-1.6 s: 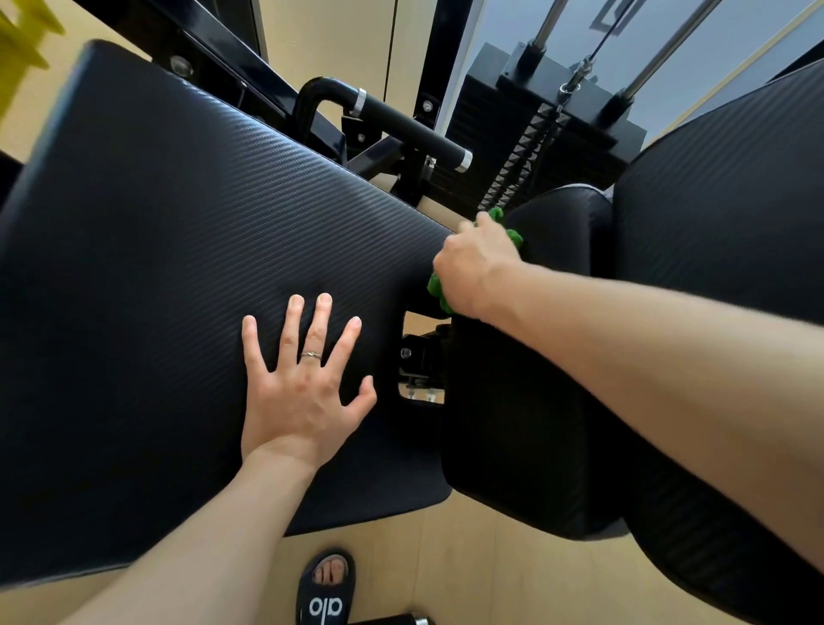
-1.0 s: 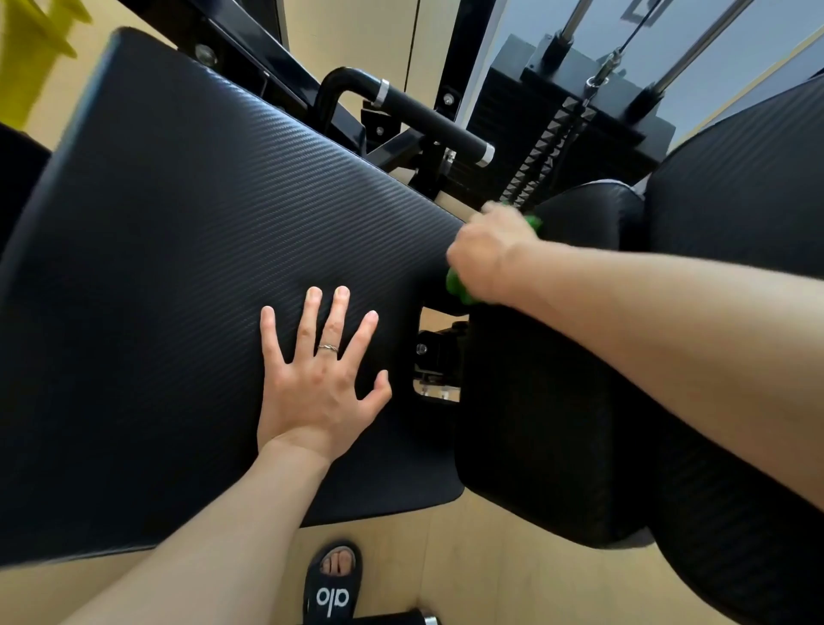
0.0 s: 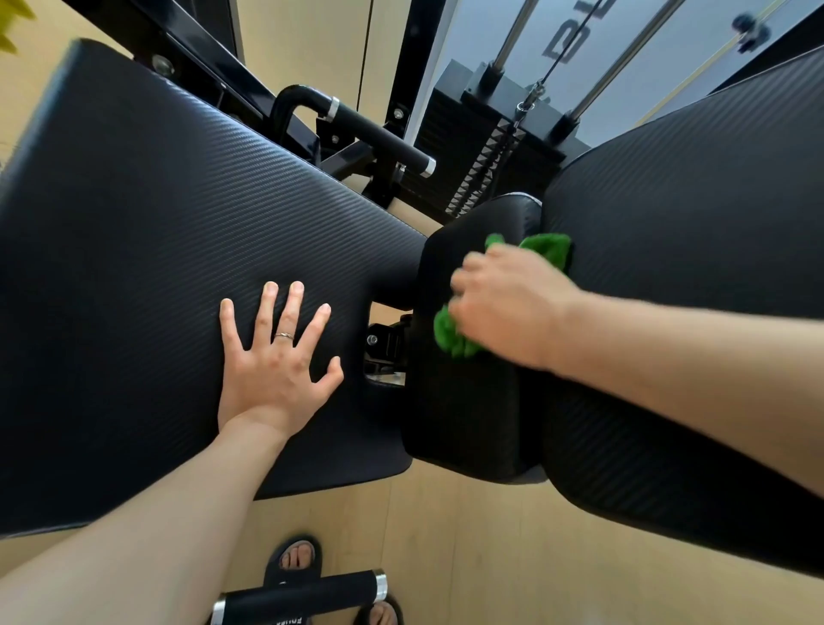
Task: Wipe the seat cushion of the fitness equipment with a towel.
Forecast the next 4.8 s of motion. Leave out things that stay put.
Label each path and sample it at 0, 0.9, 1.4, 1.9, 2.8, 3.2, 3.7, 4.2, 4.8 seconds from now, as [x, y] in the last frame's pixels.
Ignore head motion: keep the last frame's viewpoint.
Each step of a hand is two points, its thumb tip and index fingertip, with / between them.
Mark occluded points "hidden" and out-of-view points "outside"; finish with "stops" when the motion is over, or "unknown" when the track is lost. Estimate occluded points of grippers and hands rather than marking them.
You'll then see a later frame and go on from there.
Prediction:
green towel: [500, 291] [444, 258] [511, 311] [428, 366] [492, 245] [499, 225] [476, 416] [421, 426] [511, 423]
left hand: [334, 356]/[317, 302] [332, 357]/[317, 302] [332, 358]/[316, 304] [332, 356]/[317, 302] [331, 357]/[316, 302] [334, 355]/[318, 302] [337, 356]/[319, 302] [336, 353]/[318, 302] [326, 386]/[313, 319]
right hand: [462, 305]/[468, 306] [407, 265]/[407, 257] [438, 319]/[435, 296] [370, 405]/[363, 387] [448, 288]/[446, 279] [487, 249]/[478, 219] [435, 437]/[419, 399] [410, 469]/[397, 445] [491, 477]/[456, 444]

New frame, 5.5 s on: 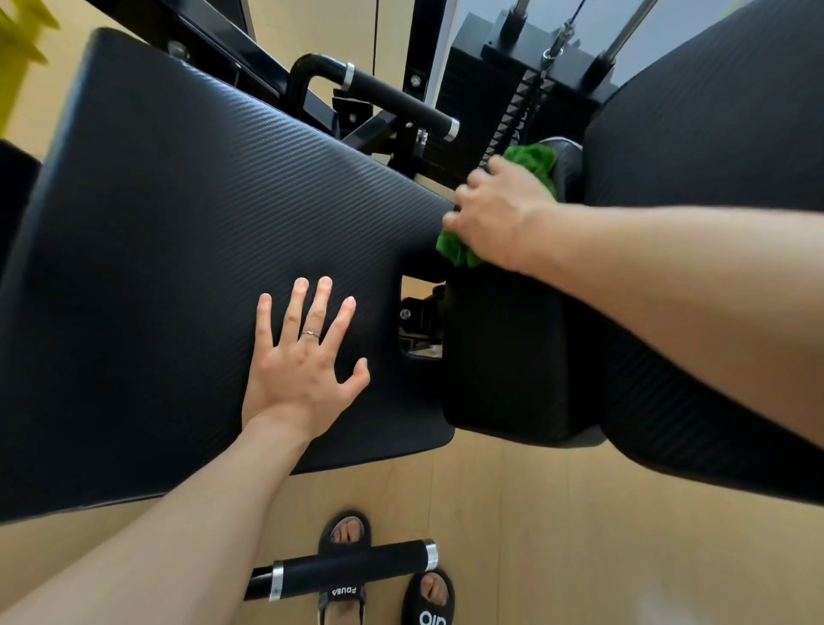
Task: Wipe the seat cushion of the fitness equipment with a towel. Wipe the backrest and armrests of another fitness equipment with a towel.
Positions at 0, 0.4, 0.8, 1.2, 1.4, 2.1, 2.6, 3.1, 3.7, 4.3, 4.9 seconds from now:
green towel: [500, 200] [535, 160] [528, 333] [475, 420] [572, 491] hidden hidden hidden hidden hidden hidden
left hand: [360, 356]/[343, 296] [359, 356]/[341, 296] [372, 364]/[351, 311] [479, 371]/[495, 409] [627, 421]/[591, 400] unknown
right hand: [480, 223]/[461, 199] [534, 195]/[519, 165] [493, 372]/[481, 346] [544, 336]/[478, 360] [694, 419]/[556, 396] unknown

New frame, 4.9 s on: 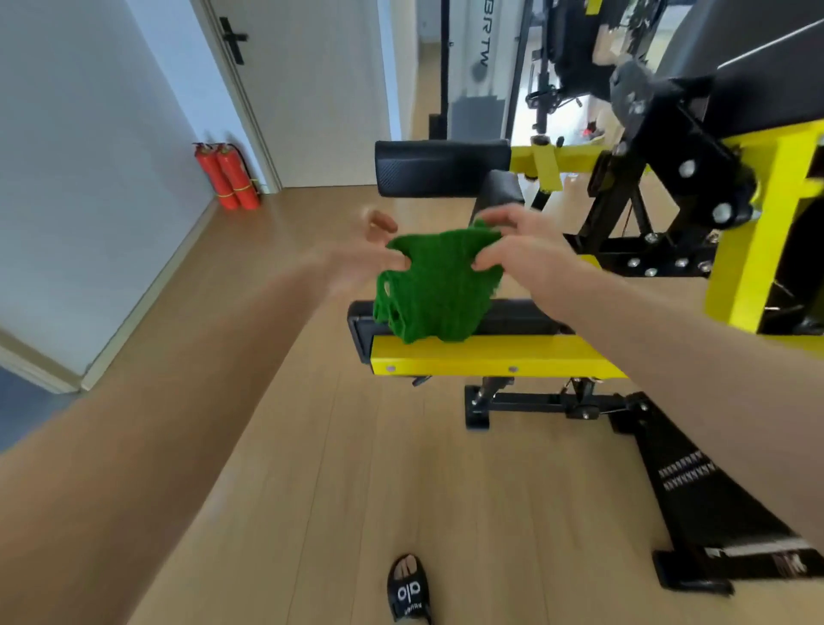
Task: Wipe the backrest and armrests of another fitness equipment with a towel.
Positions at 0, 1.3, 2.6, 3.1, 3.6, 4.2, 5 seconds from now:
green towel: [436, 283] [377, 317] hidden hidden [407, 312] [527, 316] [351, 312]
left hand: [407, 261]/[398, 231] [334, 296]/[368, 306] [332, 291]/[369, 305] [333, 298]/[364, 306] [334, 295]/[356, 306] [338, 290]/[362, 307] [326, 267]/[347, 286]
right hand: [473, 269]/[473, 225] [362, 322]/[355, 286] unknown

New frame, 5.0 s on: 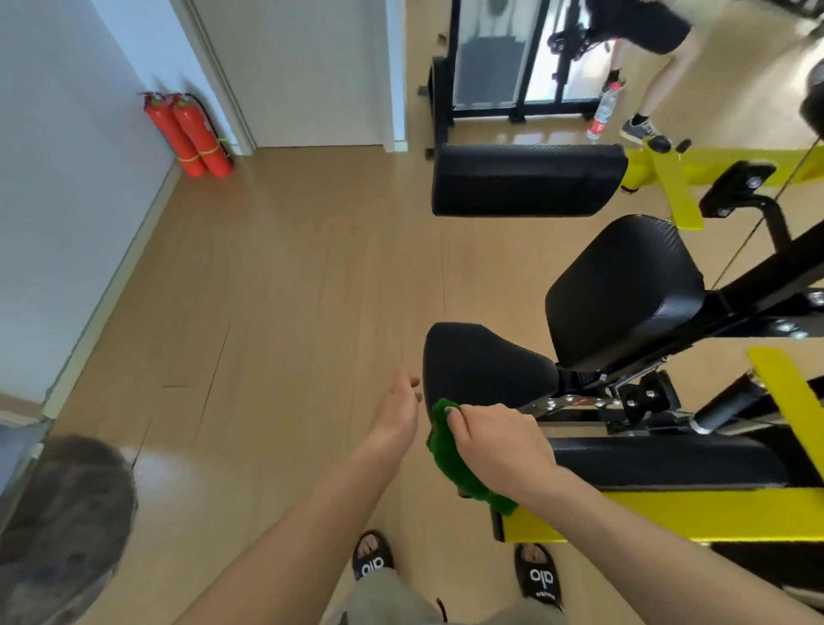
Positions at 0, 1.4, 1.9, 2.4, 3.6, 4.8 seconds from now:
green towel: [461, 457] [517, 152] [599, 153] [560, 148] [465, 218] [488, 142]
left hand: [403, 367]/[425, 381] [516, 124]/[524, 148] [523, 145]/[523, 162] [525, 143]/[521, 159] [522, 143]/[503, 160] [514, 149]/[516, 173]
right hand: [446, 404]/[457, 437] [487, 148]/[522, 150] [593, 147]/[626, 151] [546, 145]/[574, 142] [475, 214]/[466, 215] [471, 133]/[490, 137]

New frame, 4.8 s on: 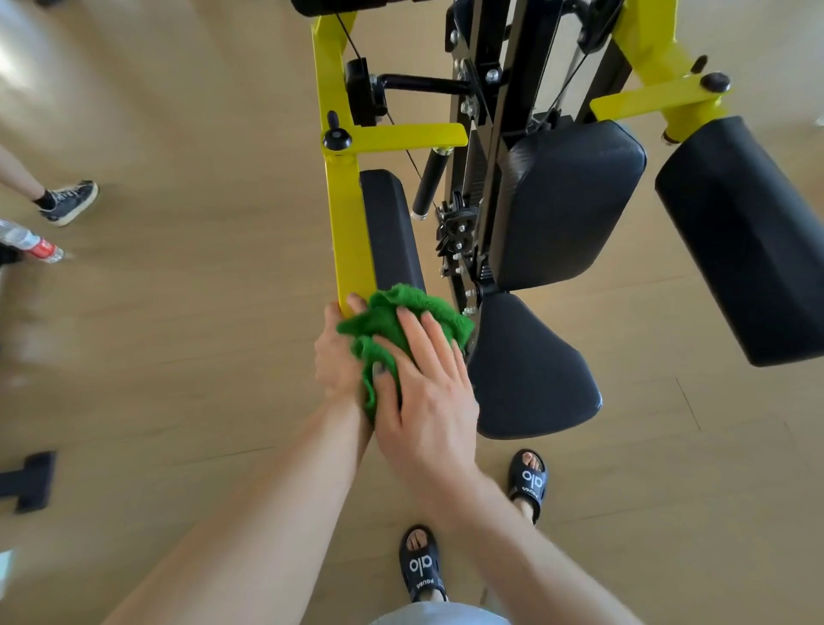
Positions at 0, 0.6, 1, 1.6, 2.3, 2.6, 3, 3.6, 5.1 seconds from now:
green towel: [402, 338] [510, 311] [733, 73] [579, 143] [615, 109] [562, 135] [621, 165] [556, 147] [572, 280]
left hand: [348, 307]/[364, 310] [341, 298]/[345, 313] [484, 109]/[474, 96] [513, 113]/[545, 143] [514, 136]/[531, 158] [504, 132]/[530, 147] [510, 135]/[528, 152] [504, 132]/[532, 146] [507, 139]/[539, 126]
right hand: [385, 368]/[372, 338] [524, 308]/[497, 296] [767, 52]/[716, 48] [598, 120]/[589, 116] [608, 119]/[587, 119] [559, 139]/[545, 125] [668, 131]/[625, 136] [569, 148]/[556, 127] [579, 266]/[568, 251]

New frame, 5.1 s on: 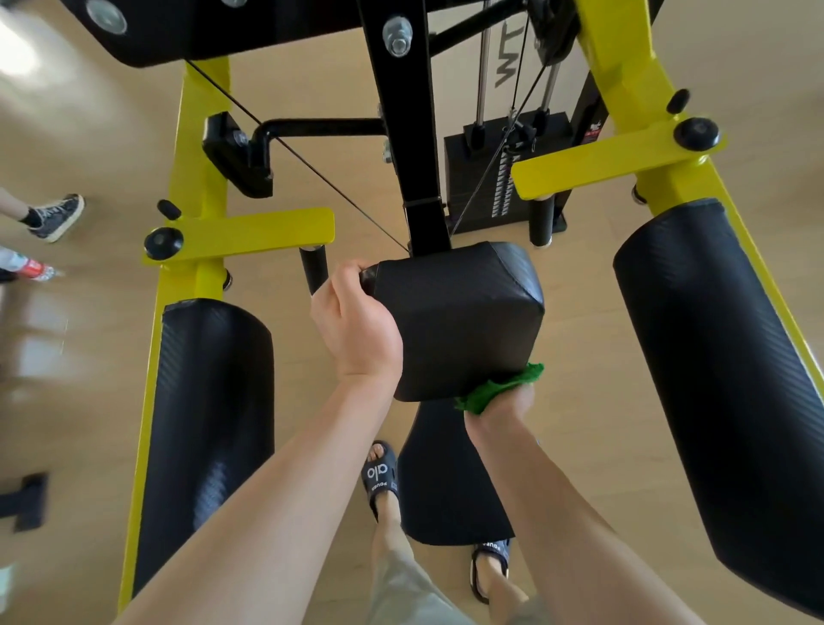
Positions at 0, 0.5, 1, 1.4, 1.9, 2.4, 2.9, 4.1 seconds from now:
green towel: [500, 388] [466, 371] [424, 349] [459, 343] [382, 286] [411, 278] [353, 284] [391, 370]
left hand: [349, 264]/[379, 257] [357, 269]/[370, 291] [363, 257]/[400, 287] [353, 256]/[391, 301] [319, 249]/[396, 278] [304, 250]/[385, 291] [318, 244]/[395, 256] [357, 269]/[388, 287]

